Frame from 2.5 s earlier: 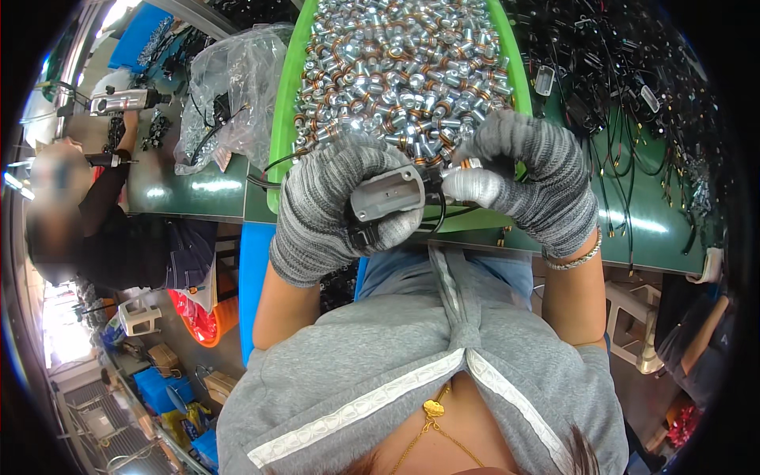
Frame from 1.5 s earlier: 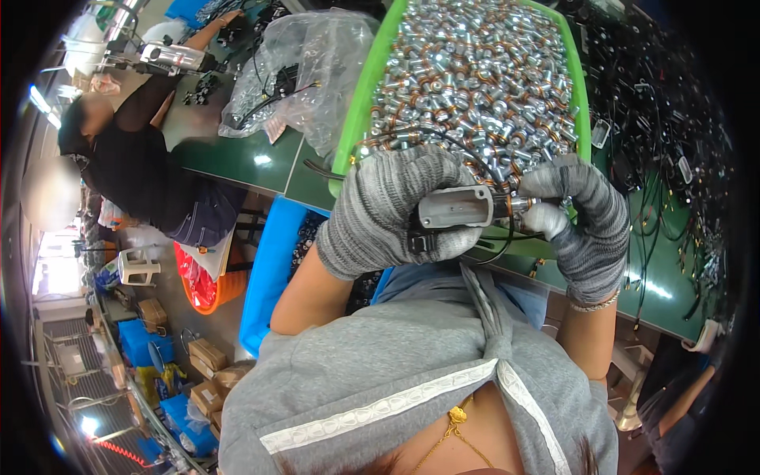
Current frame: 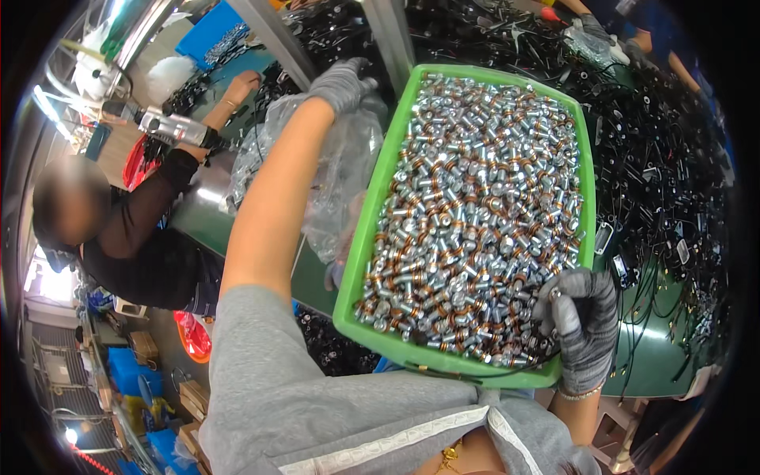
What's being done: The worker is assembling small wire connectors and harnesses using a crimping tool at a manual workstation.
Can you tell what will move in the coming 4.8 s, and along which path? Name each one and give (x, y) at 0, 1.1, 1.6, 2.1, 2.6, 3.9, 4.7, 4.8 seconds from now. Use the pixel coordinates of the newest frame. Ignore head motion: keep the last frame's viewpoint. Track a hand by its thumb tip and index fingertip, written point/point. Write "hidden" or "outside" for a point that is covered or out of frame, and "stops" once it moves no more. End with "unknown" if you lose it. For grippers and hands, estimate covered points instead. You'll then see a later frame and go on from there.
silver piston with orange rings: (556, 293) (548, 314) (553, 305) (549, 306) (553, 303) (545, 307) (551, 298) (551, 299)
left hand: (368, 80)/(362, 61) (352, 37)/(350, 17) (351, 38)/(346, 23) (378, 32)/(373, 24) (394, 29)/(391, 27) (356, 11)/outside (311, 29)/(300, 19) (282, 15)/(278, 19)
right hand: (557, 308)/(568, 292) (533, 347)/(545, 307) (539, 327)/(549, 301) (537, 330)/(544, 306) (541, 323)/(546, 300) (534, 322)/(533, 299) (540, 310)/(542, 290) (539, 314)/(549, 289)

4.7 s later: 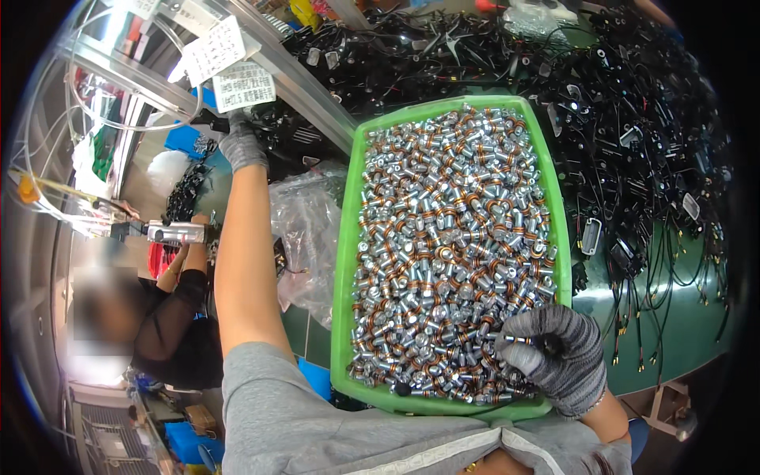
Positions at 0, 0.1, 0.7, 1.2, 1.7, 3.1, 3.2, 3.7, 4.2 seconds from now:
silver piston with orange rings: (517, 340) (513, 343) (505, 319) (481, 410) (495, 388) (502, 370) (519, 367) (513, 384) (507, 378)
bunch of black brake lever assemblies: (252, 125) (242, 148) (297, 294) (368, 371) (379, 376) (378, 393) (388, 400) (396, 394) (397, 393)
left hand: (252, 118)/(239, 111) (213, 125)/(213, 127) (212, 287)/(222, 306) (268, 335)/(285, 363) (272, 339)/(289, 368) (259, 358)/(280, 370) (271, 373)/(296, 376) (296, 345)/(311, 373) (287, 347)/(301, 372)
right hand: (503, 356)/(506, 332) (502, 362)/(509, 332) (506, 329)/(505, 301) (483, 415)/(496, 412) (491, 400)/(514, 380) (496, 389)/(518, 364) (508, 383)/(536, 362) (513, 391)/(532, 363) (515, 383)/(522, 378)

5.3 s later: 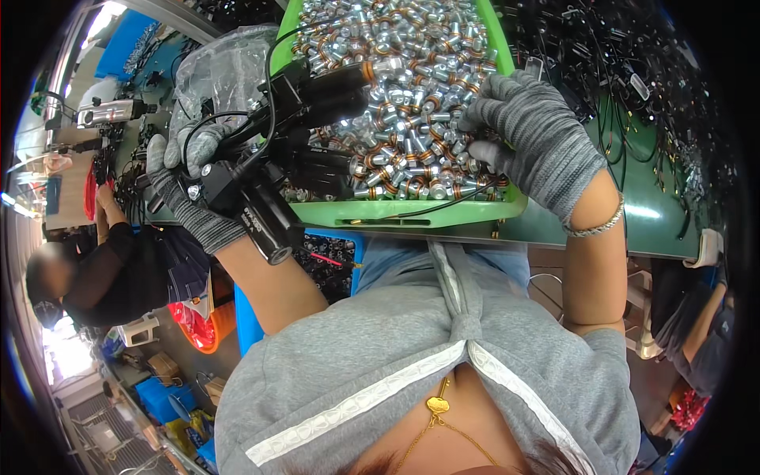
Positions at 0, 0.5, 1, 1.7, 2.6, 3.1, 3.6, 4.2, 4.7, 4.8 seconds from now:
silver piston with orange rings: (380, 69) (396, 71) (380, 62) (373, 49) (352, 15) (350, 14) (337, 18) (330, 17) (327, 23) (325, 23)
bunch of black brake lever assemblies: (264, 148) (274, 145) (264, 144) (259, 139) (250, 113) (259, 107) (256, 114) (243, 117) (235, 128) (229, 128)
silver piston with orange rings: hidden hidden (403, 136) (397, 132) (370, 137) (369, 135) (374, 141) (350, 159) (328, 178) (310, 184)
left hand: (152, 138)/(164, 158) (163, 128)/(172, 144) (156, 138)/(165, 153) (149, 142)/(157, 155) (127, 124)/(147, 147) (127, 127)/(150, 150) (118, 143)/(140, 165) (111, 160)/(134, 178) (116, 153)/(134, 181) (118, 150)/(135, 176)
right hand: (483, 144)/(474, 121) (470, 152)/(466, 131) (421, 151)/(409, 132) (402, 134)/(398, 121) (368, 167)/(356, 109) (380, 173)/(374, 130) (384, 130)/(381, 134) (357, 177)/(351, 139) (445, 92)/(471, 83) (446, 95)/(466, 89)

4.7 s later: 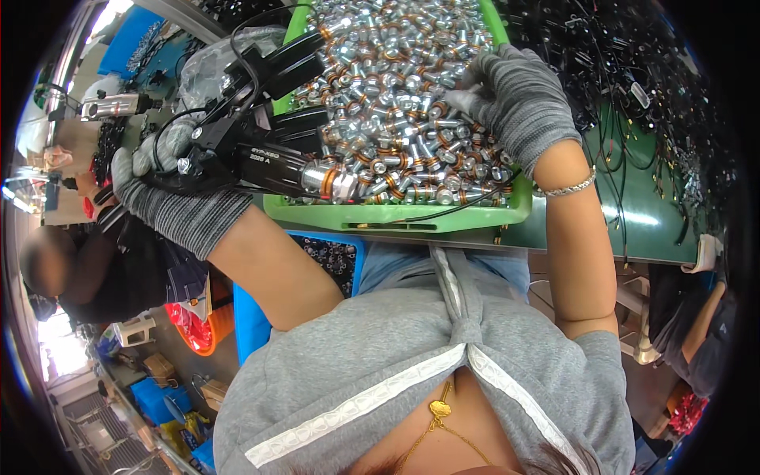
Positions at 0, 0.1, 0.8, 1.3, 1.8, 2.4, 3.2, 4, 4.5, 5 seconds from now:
silver piston with orange rings: (335, 27) (332, 27) (387, 33) (418, 20) (426, 29) (450, 47) (417, 25) (433, 39) (429, 37) hidden
bunch of black brake lever assemblies: (240, 131) (229, 134) (260, 130) (272, 131) (283, 133) (255, 140) (212, 147) (282, 139) (278, 137) (142, 164)
silver piston with orange rings: (332, 183) (314, 188) (267, 255) (298, 259) (326, 250) (368, 253) (356, 240) (389, 237) (380, 211) hidden
silver piston with orange rings: (442, 109) (441, 109) (498, 54) (409, 133) (413, 137) (422, 153) (406, 135) (429, 147) (410, 142) hidden
left hand: (119, 152)/(137, 181) (121, 149)/(137, 177) (151, 126)/(161, 145) (157, 118)/(169, 135) (156, 116)/(169, 131) (175, 115)/(181, 132) (148, 139)/(161, 147) (182, 125)/(194, 133) (182, 129)/(204, 139) (115, 179)/(122, 165)
right hand: (449, 98)/(474, 90) (450, 101)/(469, 96) (488, 75)/(474, 27) (414, 162)/(422, 115) (410, 162)/(428, 139) (420, 130)/(434, 167) (414, 150)/(426, 122) (434, 133)/(436, 131) (427, 140)/(441, 148) (612, 121)/(572, 144)

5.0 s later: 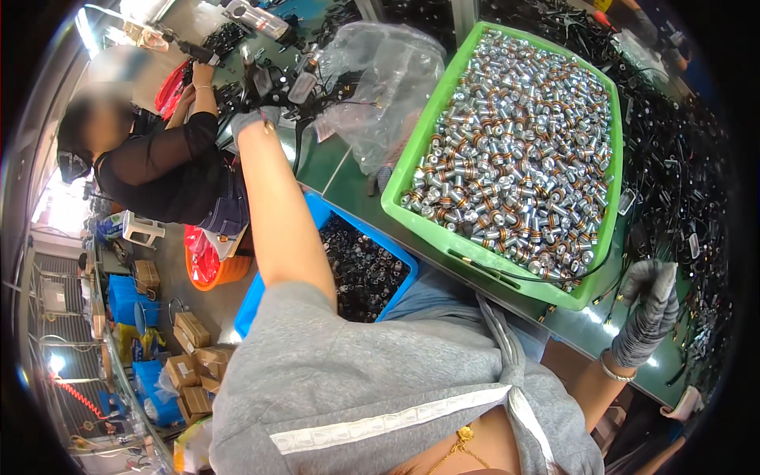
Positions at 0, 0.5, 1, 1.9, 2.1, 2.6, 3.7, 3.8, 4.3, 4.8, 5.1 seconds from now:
bunch of black brake lever assemblies: (271, 85) (298, 77) (327, 69) (327, 69) (327, 69) (327, 69) hidden hidden hidden hidden hidden
silver piston with orange rings: hidden hidden hidden (586, 194) (590, 215) (594, 205) (628, 223) (641, 224) stops
left hand: (222, 83)/(235, 75) (273, 72)/(278, 65) (262, 121)/(270, 122) (330, 103)/(324, 97) (423, 39)/(422, 24) (442, 12)/(430, 3) (549, 29)/(548, 20) (557, 34)/(561, 27) (556, 12)/outside (499, 6)/outside (512, 34)/(493, 12)
right hand: (671, 267)/(636, 270) (667, 286)/(642, 289) (658, 283)/(644, 275) (580, 208)/(590, 189) (583, 228)/(597, 211) (590, 212)/(597, 194) (622, 228)/(628, 212) (636, 224)/(633, 208) (647, 222)/(637, 208) (640, 223)/(633, 208) (642, 219)/(630, 207)

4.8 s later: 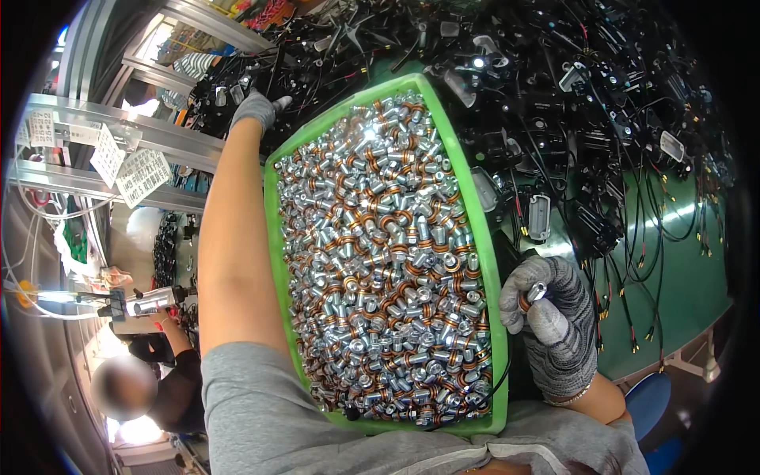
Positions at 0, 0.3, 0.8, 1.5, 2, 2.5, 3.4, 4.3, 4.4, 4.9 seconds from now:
silver piston with orange rings: (532, 296) (529, 295) (525, 300) (523, 300) (520, 303) (515, 302) (509, 277) (465, 386) (457, 401) (408, 474)
bunch of black brake lever assemblies: hidden hidden hidden (312, 71) (310, 71) (311, 75) (107, 141) (393, 374) (395, 383) (292, 346)
left hand: (286, 98)/(255, 98) (316, 115)/(287, 110) (308, 109)/(306, 102) (316, 103)/(312, 93) (312, 101)/(312, 83) (313, 109)/(312, 84) (91, 113)/(89, 99) (245, 344)/(267, 366) (238, 347)/(261, 370) (218, 354)/(234, 361)
right hand: (528, 312)/(517, 279) (527, 305)/(514, 275) (513, 317)/(512, 285) (516, 316)/(515, 284) (508, 319)/(510, 286) (507, 317)/(504, 287) (508, 296)/(500, 261) (470, 341)/(432, 297) (456, 354)/(415, 313) (413, 467)/outside

